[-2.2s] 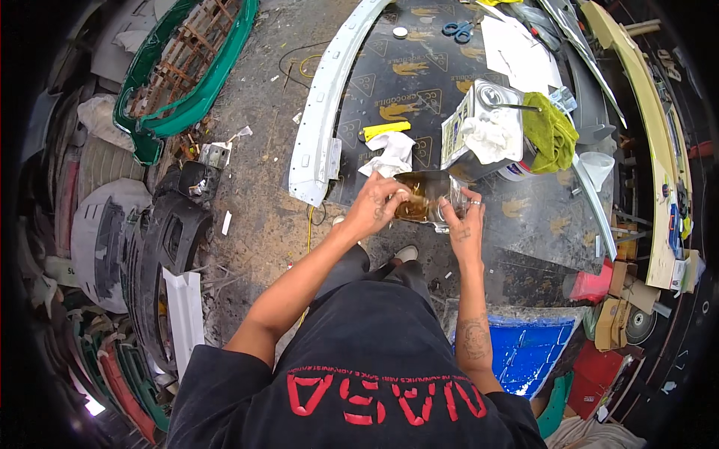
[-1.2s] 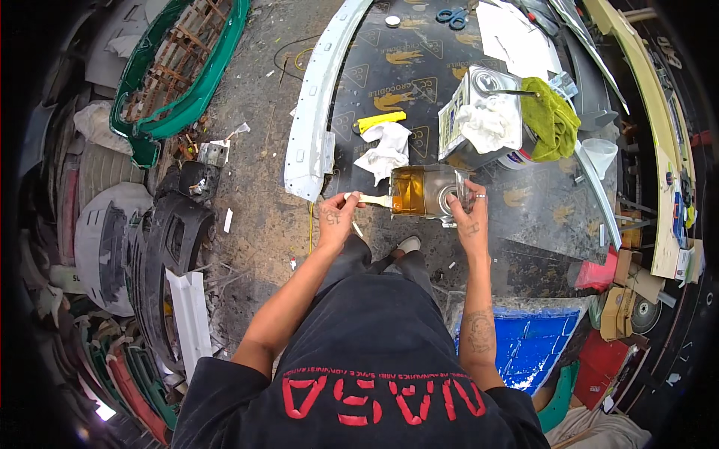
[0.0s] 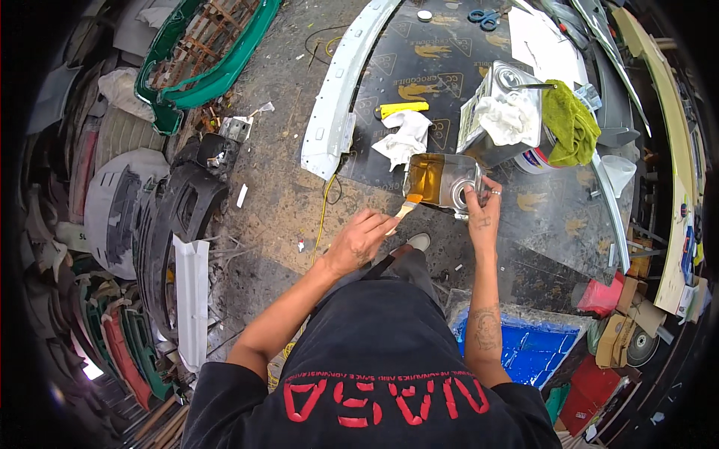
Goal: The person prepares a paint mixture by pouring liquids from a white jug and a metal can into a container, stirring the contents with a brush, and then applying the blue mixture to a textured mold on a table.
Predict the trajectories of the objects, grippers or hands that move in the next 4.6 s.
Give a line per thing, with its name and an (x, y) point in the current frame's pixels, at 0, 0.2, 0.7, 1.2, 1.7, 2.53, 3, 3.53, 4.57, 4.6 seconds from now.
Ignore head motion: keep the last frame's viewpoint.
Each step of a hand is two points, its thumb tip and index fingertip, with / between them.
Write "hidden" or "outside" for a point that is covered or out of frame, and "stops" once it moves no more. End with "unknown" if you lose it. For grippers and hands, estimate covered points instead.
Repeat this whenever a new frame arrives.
cut-open metal can of amber resin: (443, 182) (443, 182) (447, 181) (446, 184) (445, 184) (452, 178) (451, 177) (452, 179) (460, 172) (460, 172)
paintbrush with orange bristles: (404, 210) (402, 212) (383, 197) (400, 204) (384, 210) (392, 214) (398, 193) (404, 213) (412, 199) (411, 199)
left hand: (381, 237)/(398, 218) (380, 239)/(396, 222) (376, 209)/(380, 199) (373, 211)/(379, 212) (358, 218)/(364, 219) (377, 233)/(386, 218) (381, 196)/(389, 196) (391, 227)/(399, 235) (400, 207)/(411, 212) (400, 207)/(412, 213)
right hand: (469, 187)/(484, 179) (469, 188)/(486, 180) (471, 190)/(485, 183) (470, 192)/(487, 184) (470, 193)/(485, 186) (476, 183)/(492, 178) (471, 184)/(489, 180) (474, 185)/(492, 182) (482, 180)/(498, 176) (483, 180)/(499, 176)

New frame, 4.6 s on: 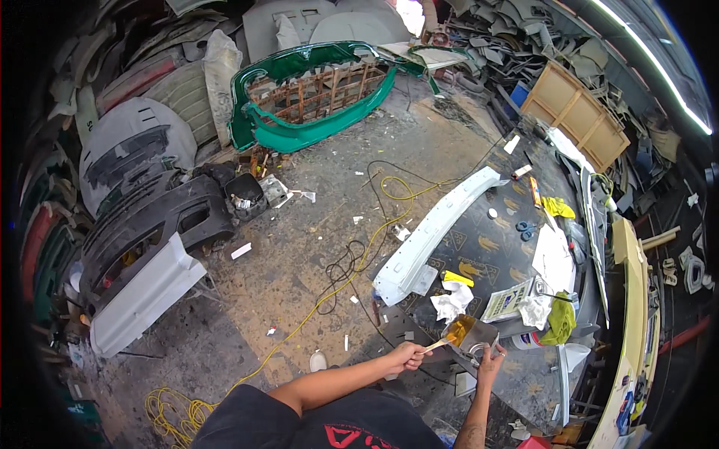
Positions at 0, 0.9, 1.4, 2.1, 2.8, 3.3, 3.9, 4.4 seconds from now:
cut-open metal can of amber resin: (471, 336) (467, 333) (475, 335) (473, 336) (479, 334) (478, 338) (452, 265) (383, 189)
paintbrush with orange bristles: (437, 343) (434, 337) (438, 346) (436, 343) (436, 349) (351, 310) (316, 222) (370, 161)
left hand: (426, 347)/(432, 353) (412, 347)/(422, 336) (423, 348)/(429, 352) (424, 344)/(431, 350) (424, 348)/(430, 353) (331, 316)/(336, 321) (297, 224)/(301, 229) (362, 153)/(367, 153)
right hand: (487, 345)/(496, 345) (484, 341)/(492, 342) (494, 343)/(501, 344) (487, 343)/(496, 344) (496, 343)/(504, 343) (502, 351)/(506, 348) (483, 272)/(487, 266) (399, 188)/(411, 191)

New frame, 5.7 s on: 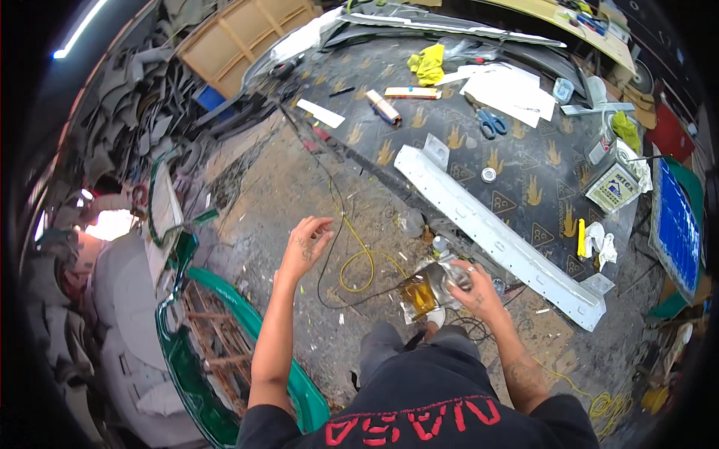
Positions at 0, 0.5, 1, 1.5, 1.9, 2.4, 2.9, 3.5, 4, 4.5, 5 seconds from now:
cut-open metal can of amber resin: (434, 288) (468, 290) (444, 319) (450, 352) (464, 407) outside (586, 430) (656, 325) (662, 287) (656, 256) (651, 239)
paintbrush with orange bristles: (327, 222) hidden hidden hidden hidden (543, 349) (630, 318) hidden hidden hidden hidden
wooden block with blue base: (383, 108) (383, 108) (388, 115) (378, 100) (409, 249) (535, 355) (622, 330) (625, 255) (599, 222) (600, 223) (593, 231)
yellow utility knife: (582, 238) (582, 238) (582, 238) (582, 238) (582, 238) (582, 238) (582, 238) (582, 238) (582, 238) (582, 238) (571, 227)
left hand: (331, 235)/(331, 221) (376, 124)/(384, 111) (379, 125)/(397, 111) (367, 113)/(378, 89) (398, 253)/(421, 237) (514, 367)/(531, 336) (615, 347)/(612, 320) (627, 270)/(615, 251) (603, 236)/(591, 217) (603, 231)/(596, 220) (576, 244)/(553, 232)
right hand: (448, 286)/(451, 264) (486, 305)/(502, 294) (450, 345)/(470, 347) (451, 377)/(469, 379) (463, 429)/(478, 429) outside (589, 447)/(597, 441) (668, 326)/(669, 315) (674, 282)/(673, 270) (670, 248)/(667, 236) (664, 228)/(658, 215)

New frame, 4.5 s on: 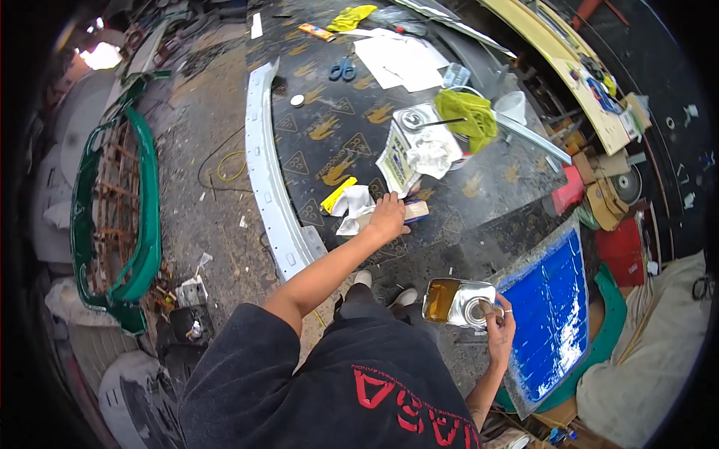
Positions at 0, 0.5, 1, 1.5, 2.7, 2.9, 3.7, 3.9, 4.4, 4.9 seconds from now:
cut-open metal can of amber resin: (460, 303) (460, 276) (465, 279) (462, 277) (463, 285) (460, 283) (466, 270) (461, 262) (457, 253) (438, 245)
wooden block with blue base: (404, 214) (392, 218) (392, 218) (392, 218) (392, 218) (392, 218) (394, 217) (394, 215) (374, 199) (361, 188)
yellow utility knife: (338, 194) (345, 185) (324, 142) (326, 132) stops
crumpled white rag: (353, 201) (355, 198) (334, 164) (338, 146) stops
crumpled white rag: (353, 223) (353, 223) (353, 223) (334, 180) (332, 157) stops
large rectangular MICA metal can: (412, 150) (412, 150) (412, 150) (412, 150) (416, 146) (415, 141) (413, 135) stops
left hand: (402, 225)/(397, 206) (357, 213)/(338, 186) (324, 163)/(319, 153) (331, 172)/(330, 170) (414, 201)/(379, 159) (419, 196)/(381, 157) (391, 231)/(385, 205) (388, 228)/(385, 210) (363, 210)/(364, 195) (354, 198)/(353, 185)
right hand: (488, 310)/(496, 295) (490, 277)/(495, 260) (492, 279)/(499, 263) (490, 278)/(496, 263) (490, 287)/(498, 273) (487, 285)/(494, 270) (493, 268)/(497, 253) (490, 256)/(491, 241) (484, 241)/(482, 221) (464, 233)/(463, 212)

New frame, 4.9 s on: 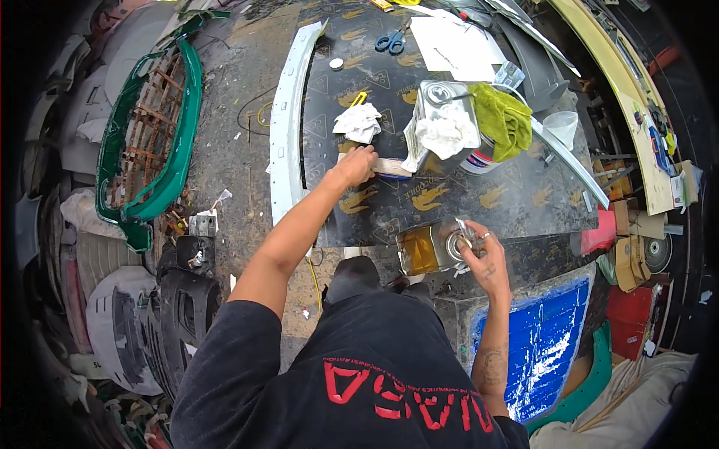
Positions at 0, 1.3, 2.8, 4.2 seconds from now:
cut-open metal can of amber resin: (433, 248) (367, 199) (376, 183) (376, 185)
paintbrush with orange bristles: hidden (354, 180) (362, 195) (352, 198)
wooden block with blue base: (380, 166) (350, 160) stops
left hand: (371, 174)/(373, 160) (362, 181)/(366, 175) (359, 201)/(361, 191) (338, 207)/(340, 198)
right hand: (463, 245)/(470, 223) (396, 197)/(404, 174) (375, 153)/(382, 150) (391, 208)/(397, 195)

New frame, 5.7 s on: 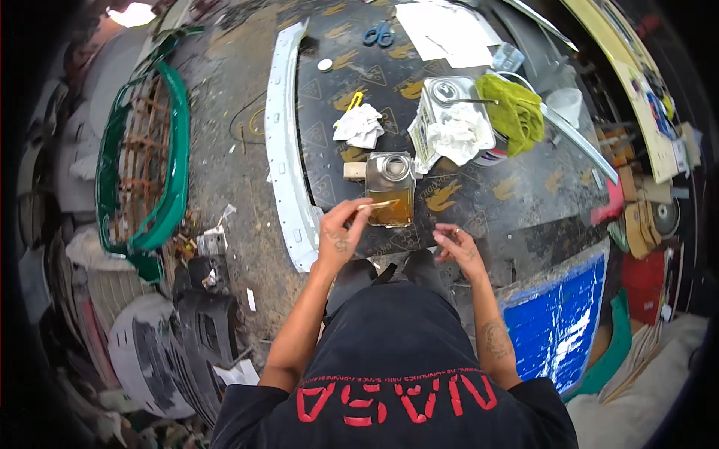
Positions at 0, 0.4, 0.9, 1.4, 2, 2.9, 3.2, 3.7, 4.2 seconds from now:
paintbrush with orange bristles: (380, 204) (374, 201) (363, 182) (352, 167) (349, 158) (351, 189) (363, 189) (374, 207) (343, 179)
left hand: (370, 210)/(372, 203) (347, 195)/(354, 191) (330, 184)/(344, 184) (328, 177)/(335, 167) (331, 178)/(340, 171) (337, 208)/(339, 202) (349, 197)/(345, 194) (364, 212)/(362, 211) (324, 198)/(330, 196)
right hand: (437, 238)/(438, 224) (438, 317)/(438, 318) (422, 341)/(422, 344) (416, 345)/(414, 347) (414, 361)/(411, 360) (411, 384)/(409, 380) (420, 379)/(417, 377) (427, 361)/(423, 361) (454, 356)/(451, 359)

